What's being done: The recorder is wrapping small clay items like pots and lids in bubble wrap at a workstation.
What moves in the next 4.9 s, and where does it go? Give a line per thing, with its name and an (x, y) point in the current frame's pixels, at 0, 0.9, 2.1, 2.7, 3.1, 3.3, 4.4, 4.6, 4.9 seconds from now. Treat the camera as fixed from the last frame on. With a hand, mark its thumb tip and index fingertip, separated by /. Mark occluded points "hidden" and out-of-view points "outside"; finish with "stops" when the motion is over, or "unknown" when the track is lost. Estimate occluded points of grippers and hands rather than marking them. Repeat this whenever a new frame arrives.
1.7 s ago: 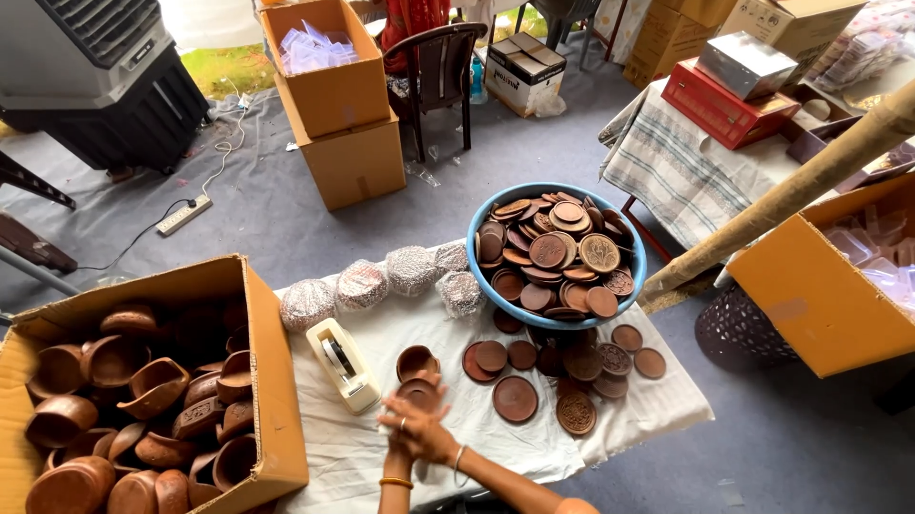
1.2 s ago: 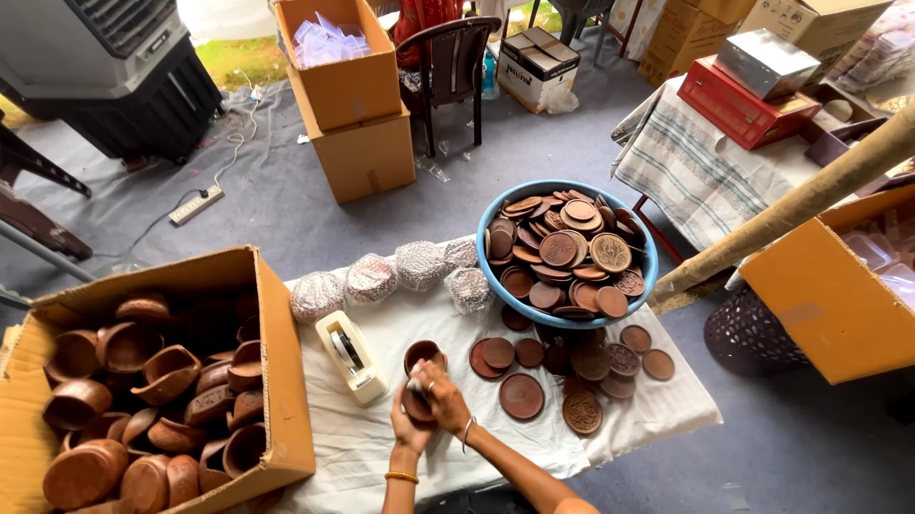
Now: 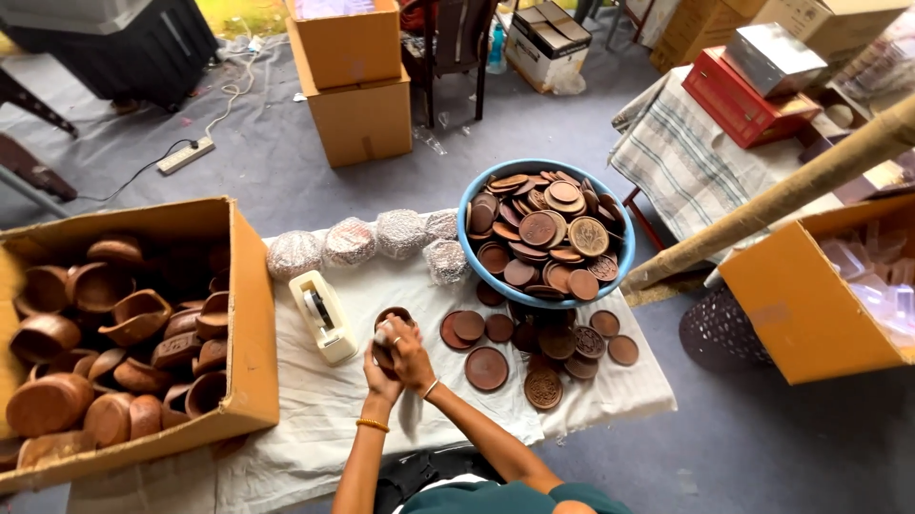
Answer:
plain brown clay lid: (383, 353) (374, 316) (401, 336) (403, 343) (388, 343) (390, 326) (396, 342) (394, 336) (397, 350)
white wiping cloth: (410, 407) (382, 324) (401, 315) (410, 322) (392, 328) (404, 358) (403, 324) (404, 321) (399, 327)
left hand: (370, 337)/(401, 322) (358, 314)/(393, 295) (386, 325)/(408, 316) (383, 329)/(408, 328) (360, 327)/(389, 326) (352, 326)/(388, 314) (370, 325)/(403, 316) (368, 321)/(402, 318) (378, 323)/(398, 327)
right hand: (385, 349)/(375, 329) (388, 339)/(378, 314) (390, 326)/(391, 307) (396, 328)/(402, 304) (381, 329)/(383, 307) (396, 328)/(402, 305) (393, 331)/(392, 309) (400, 332)/(404, 307) (391, 340)/(392, 318)

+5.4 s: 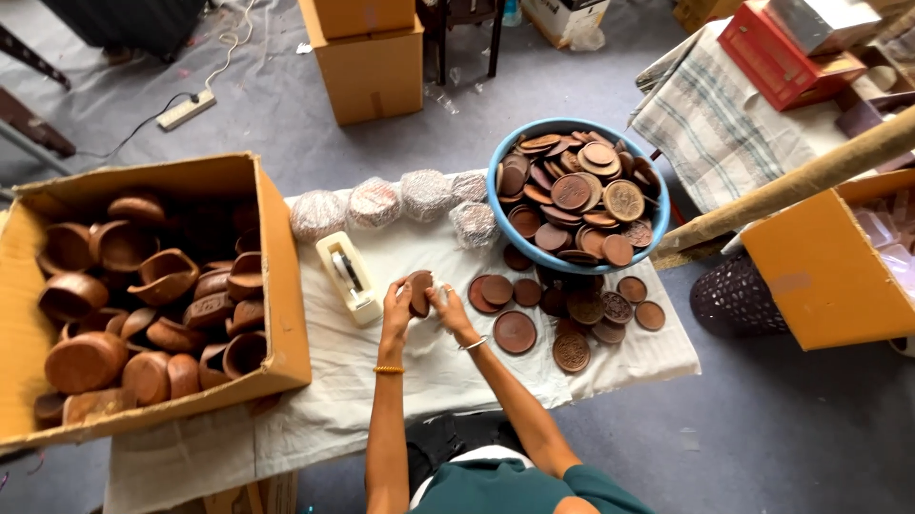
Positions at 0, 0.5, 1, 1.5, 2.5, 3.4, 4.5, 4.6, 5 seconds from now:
plain brown clay lid: (419, 293) (430, 289) (430, 286) (423, 292) (447, 287) (545, 294) stops
white wiping cloth: (442, 307) (454, 315) (441, 315) (441, 320) (465, 328) (480, 318) stops
carved brown clay lid: (570, 351) (570, 351) (570, 351) (570, 351) (570, 351) (582, 334) (428, 281) (428, 279) (483, 288)
left hand: (406, 282)/(412, 278) (383, 294)/(382, 287) (383, 303)/(383, 296) (403, 313)/(404, 307) (442, 358)/(413, 320) (437, 360)/(408, 321) (430, 347)/(408, 319) stops
right hand: (428, 288)/(431, 282) (457, 287)/(465, 273) (440, 302)/(434, 287) (444, 295)/(445, 290) (452, 289)/(464, 288) (554, 345)/(589, 332) (412, 302)/(445, 254) (411, 300)/(445, 252) (461, 303)/(488, 266)

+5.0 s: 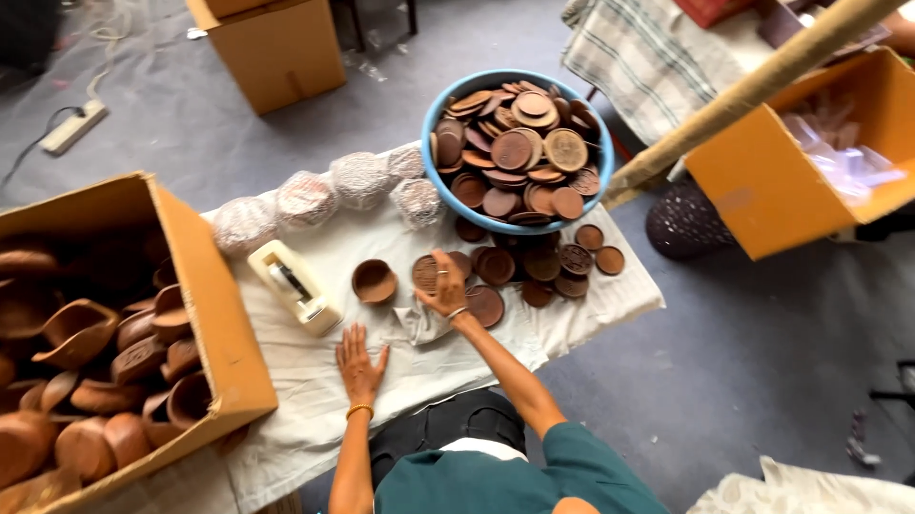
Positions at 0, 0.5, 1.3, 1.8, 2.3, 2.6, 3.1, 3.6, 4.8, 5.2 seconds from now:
carved brown clay lid: (429, 273) (455, 269) (493, 264) stops
dark carved clay lid: hidden hidden hidden hidden hidden (490, 183) (426, 205) (380, 269) stops
right hand: (414, 290)/(434, 247) (470, 253)/(479, 242) (442, 241)/(446, 237) (467, 178)/(448, 161) (476, 160)/(477, 162) (488, 173)/(490, 165) (445, 204)/(449, 201) (390, 262)/(397, 257) (491, 155)/(508, 158) (501, 121)/(504, 117)

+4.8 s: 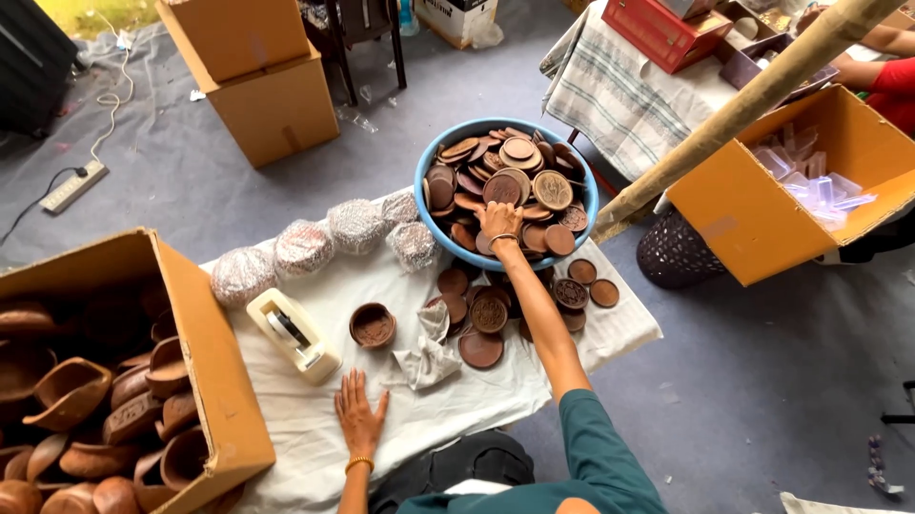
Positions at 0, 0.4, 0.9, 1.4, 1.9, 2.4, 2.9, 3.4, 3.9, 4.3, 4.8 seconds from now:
pale-rimmed carved clay lid: (552, 188) (552, 188) (552, 188) (552, 188) (548, 191) (483, 177) (466, 212) (481, 219) (486, 232) stops
tan clay lid: hidden hidden hidden (491, 182) (492, 194) (448, 200) (440, 229) (440, 229) (453, 207) (448, 222) (448, 222)
right hand: (475, 208)/(492, 210) (483, 175)/(486, 171) (459, 164)/(449, 152) (507, 201)/(504, 193) (531, 203)/(544, 194) (470, 182)/(497, 167) (455, 223)/(474, 190) (467, 245)/(479, 219) (436, 255)/(445, 229) (492, 241)/(495, 231) (502, 218)/(510, 208)

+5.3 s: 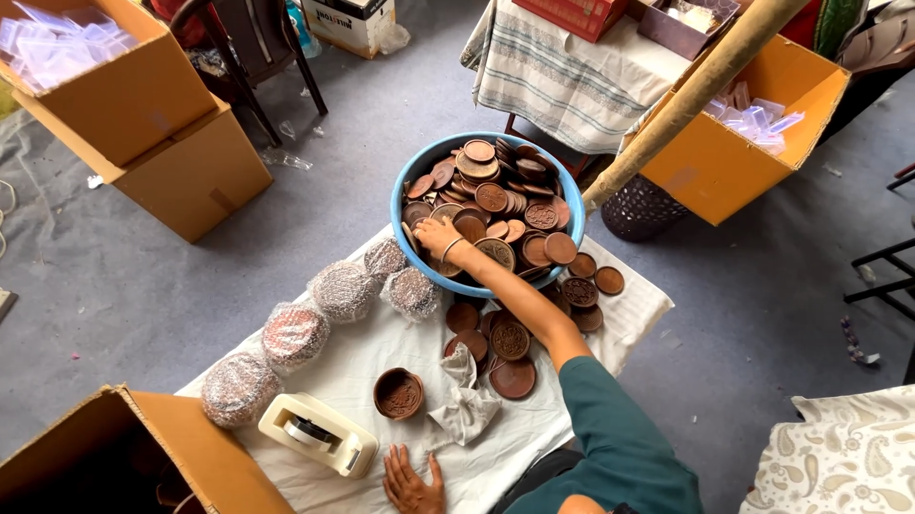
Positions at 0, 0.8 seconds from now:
right hand: (424, 248)/(415, 232) (437, 258)/(437, 222)

